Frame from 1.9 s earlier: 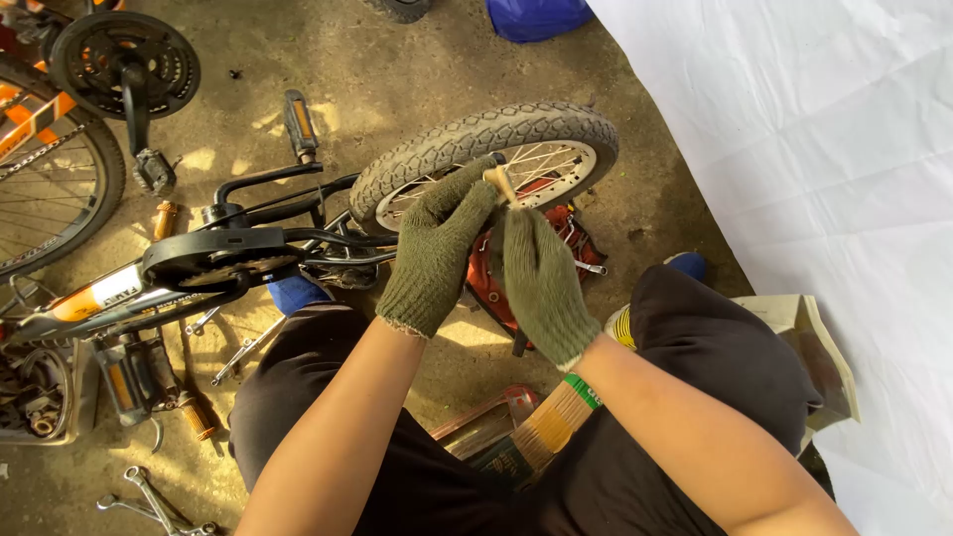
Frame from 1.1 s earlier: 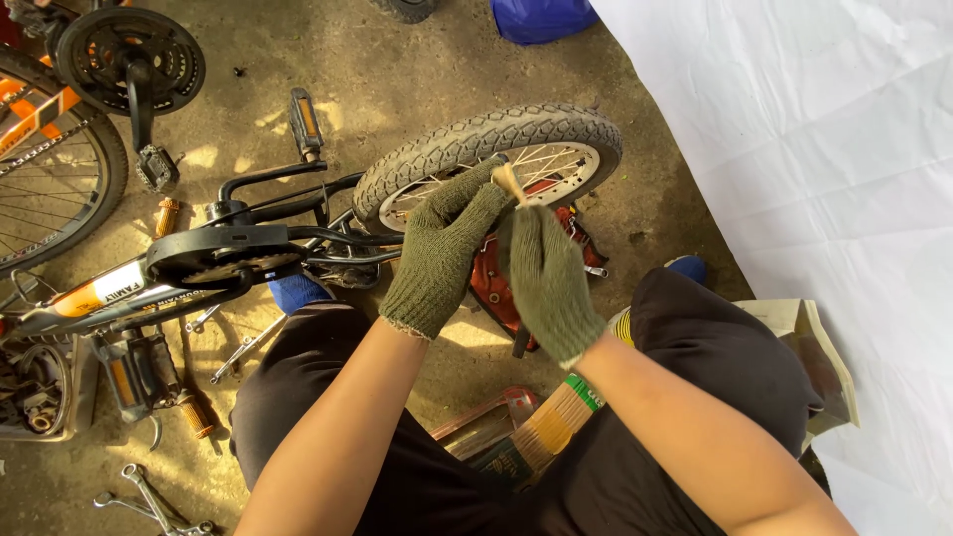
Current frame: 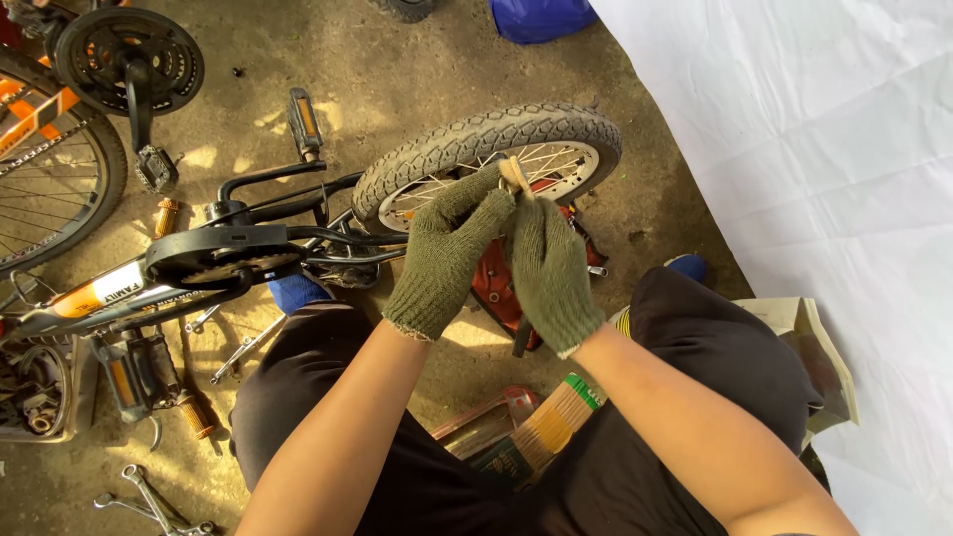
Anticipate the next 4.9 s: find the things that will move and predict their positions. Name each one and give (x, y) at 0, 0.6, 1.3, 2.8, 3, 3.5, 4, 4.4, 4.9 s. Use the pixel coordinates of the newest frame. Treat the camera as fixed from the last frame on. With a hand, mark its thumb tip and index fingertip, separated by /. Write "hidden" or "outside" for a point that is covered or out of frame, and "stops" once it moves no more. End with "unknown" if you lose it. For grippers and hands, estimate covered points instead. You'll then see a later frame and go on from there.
worn cream and teal toothbrush: (526, 189) (516, 200) (519, 206) (546, 182) (549, 184) (535, 215) (537, 190) (520, 208) (512, 207)
small silver metal nut: (506, 183) (497, 178) (497, 179) (504, 189) (506, 191) (497, 187) (497, 184) (491, 184) (485, 180)
left hand: (517, 194)/(513, 169) (517, 190)/(507, 172) (515, 190)/(508, 171) (501, 190)/(493, 170) (504, 193)/(493, 176) (520, 190)/(514, 172) (507, 188)/(507, 161) (509, 196)/(504, 168) (502, 191)/(498, 164)
right hand: (518, 212)/(511, 224) (509, 224)/(499, 224) (509, 230)/(500, 232) (482, 251)/(515, 207) (487, 216)/(514, 201) (516, 213)/(523, 185) (535, 216)/(526, 191) (517, 236)/(510, 243) (508, 233)/(503, 223)

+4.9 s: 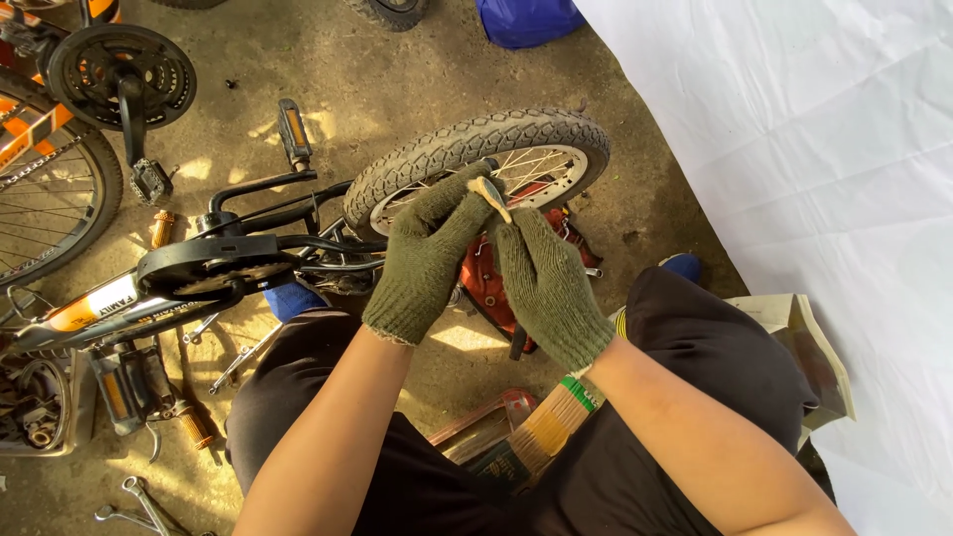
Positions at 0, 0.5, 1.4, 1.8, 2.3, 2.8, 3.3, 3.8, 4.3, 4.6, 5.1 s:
right hand: (500, 238)/(495, 228) (511, 224)/(503, 213) (504, 233)/(500, 229) (510, 224)/(503, 219) (505, 233)/(502, 224) (500, 246)/(492, 228) (505, 221)/(494, 206) (502, 231)/(506, 219) (500, 241)/(499, 232) (503, 242)/(499, 232) (491, 231)/(494, 204)

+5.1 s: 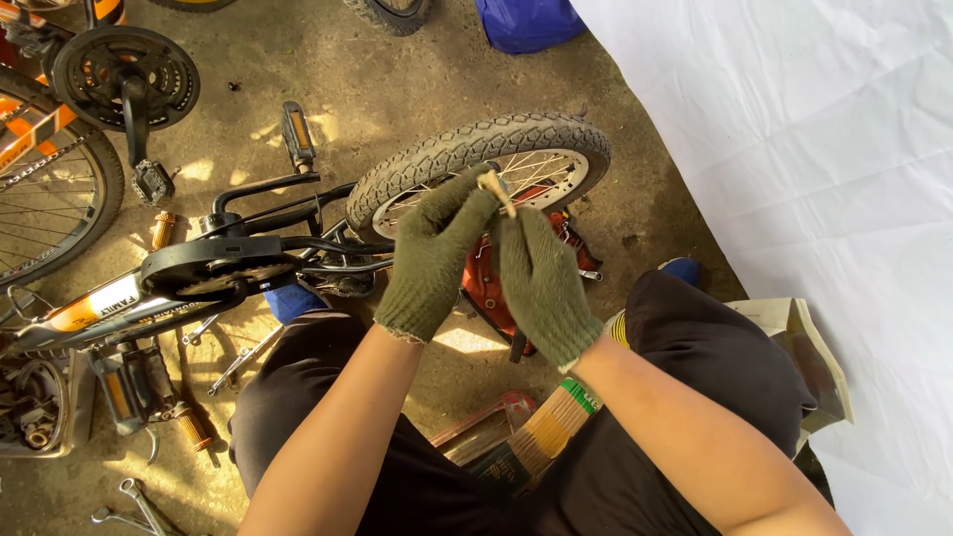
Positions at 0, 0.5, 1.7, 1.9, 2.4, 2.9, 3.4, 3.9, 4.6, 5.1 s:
worn cream and teal toothbrush: (508, 205) (515, 200) (511, 216) (518, 203) (516, 211) (517, 208) (522, 204) (515, 220) (519, 213) (528, 207)
right hand: (493, 231)/(497, 204) (507, 228)/(503, 217) (496, 261)/(495, 239) (510, 228)/(504, 229) (507, 234)/(504, 234) (499, 237)/(499, 220) (515, 231)/(517, 210) (505, 247)/(500, 242) (510, 239)/(502, 230) (507, 237)/(514, 207)

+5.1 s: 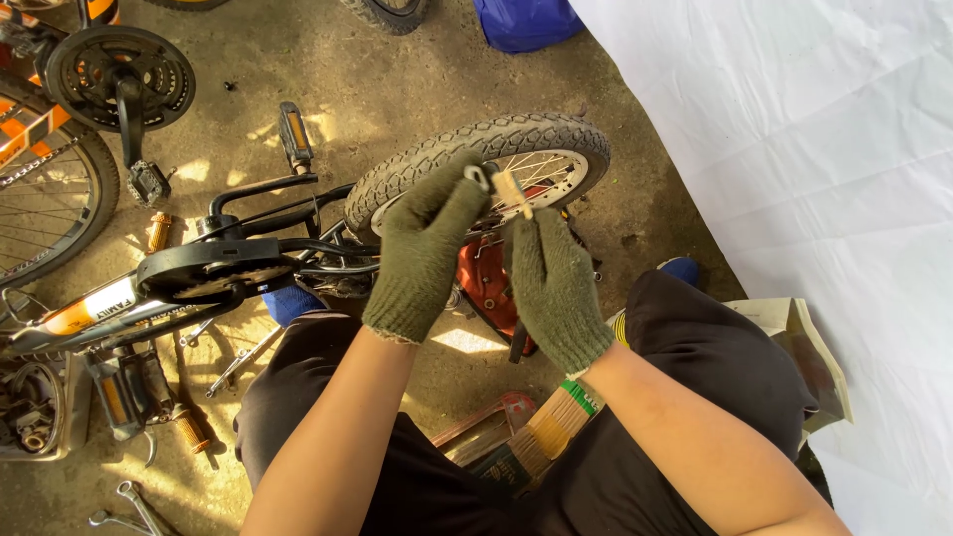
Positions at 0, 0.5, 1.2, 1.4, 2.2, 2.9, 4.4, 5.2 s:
worn cream and teal toothbrush: (524, 207) (537, 194) (508, 235) (522, 206) (538, 203) (507, 221) (488, 244) (511, 219)
small silver metal nut: (476, 177) (486, 181) (465, 171) (494, 182) (482, 186) (474, 186) (451, 178) (476, 193)
left hand: (483, 179)/(475, 154) (496, 186)/(490, 159) (482, 174)/(476, 157) (507, 201)/(508, 181) (487, 190)/(484, 169) (482, 186)/(481, 165) (447, 183)/(469, 166) (475, 195)/(473, 182)
right hand: (503, 237)/(510, 207) (531, 213)/(527, 231) (505, 254)/(504, 256) (505, 245)/(517, 231) (540, 214)/(525, 230) (501, 243)/(501, 234) (488, 265)/(488, 260) (515, 233)/(515, 221)

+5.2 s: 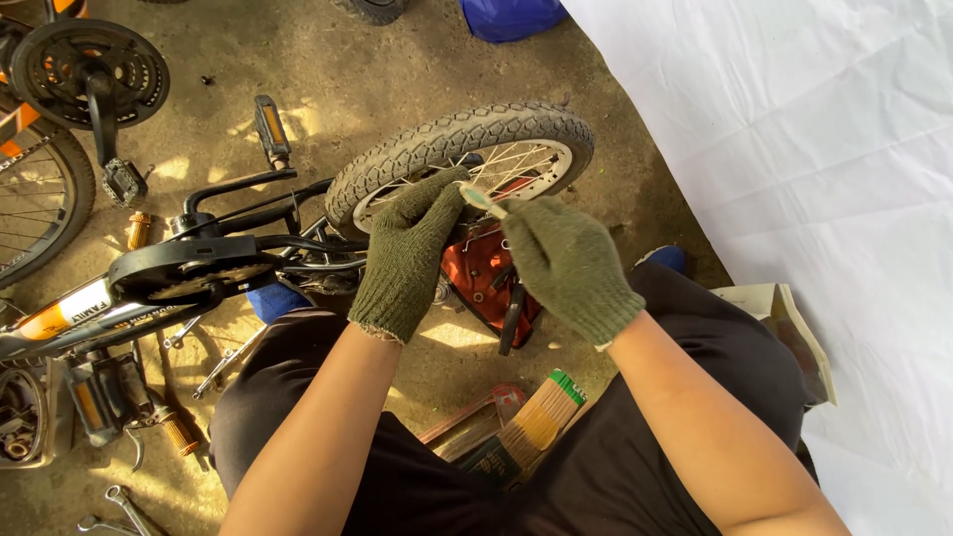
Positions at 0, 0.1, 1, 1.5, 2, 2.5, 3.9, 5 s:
small silver metal nut: (462, 186) (462, 186) (474, 186) (468, 187) (445, 174) (462, 181) (453, 180) (473, 179)
left hand: (460, 188)/(459, 176) (464, 186)/(461, 173) (482, 197)/(459, 158) (472, 190)/(458, 171) (448, 174)/(440, 164) (468, 179)/(457, 169) (456, 180)/(447, 172) (494, 186)/(483, 168)
right hand: (502, 226)/(501, 214) (503, 225)/(501, 209) (512, 214)/(516, 207) (506, 229)/(500, 208) (508, 228)/(499, 225) (508, 217)/(486, 225) (511, 224)/(500, 217) (514, 226)/(500, 194)

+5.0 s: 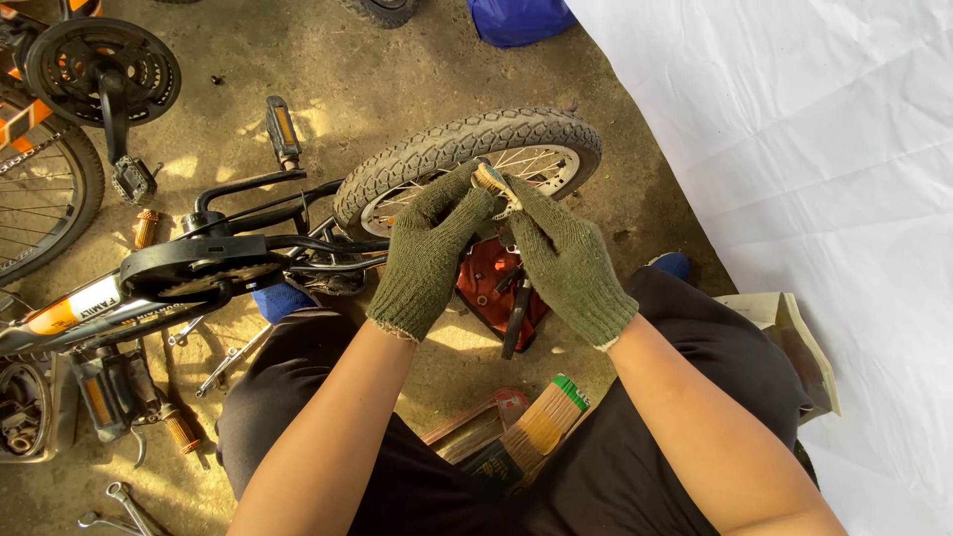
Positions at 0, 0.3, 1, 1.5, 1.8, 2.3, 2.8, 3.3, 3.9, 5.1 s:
left hand: (502, 187)/(491, 169) (504, 196)/(492, 175) (496, 196)/(491, 175) (500, 200)/(495, 183) (501, 194)/(493, 178) (492, 196)/(488, 174) (493, 190)/(487, 168) (479, 188)/(475, 158) (488, 197)/(484, 172) (478, 185)/(478, 167)
right hand: (520, 227)/(507, 195) (503, 240)/(512, 187) (511, 245)/(500, 202) (505, 230)/(505, 177) (493, 232)/(506, 177) (498, 241)/(498, 184) (502, 256)/(497, 206) (506, 247)/(501, 201) (500, 241)/(507, 176) (507, 223)/(494, 167)

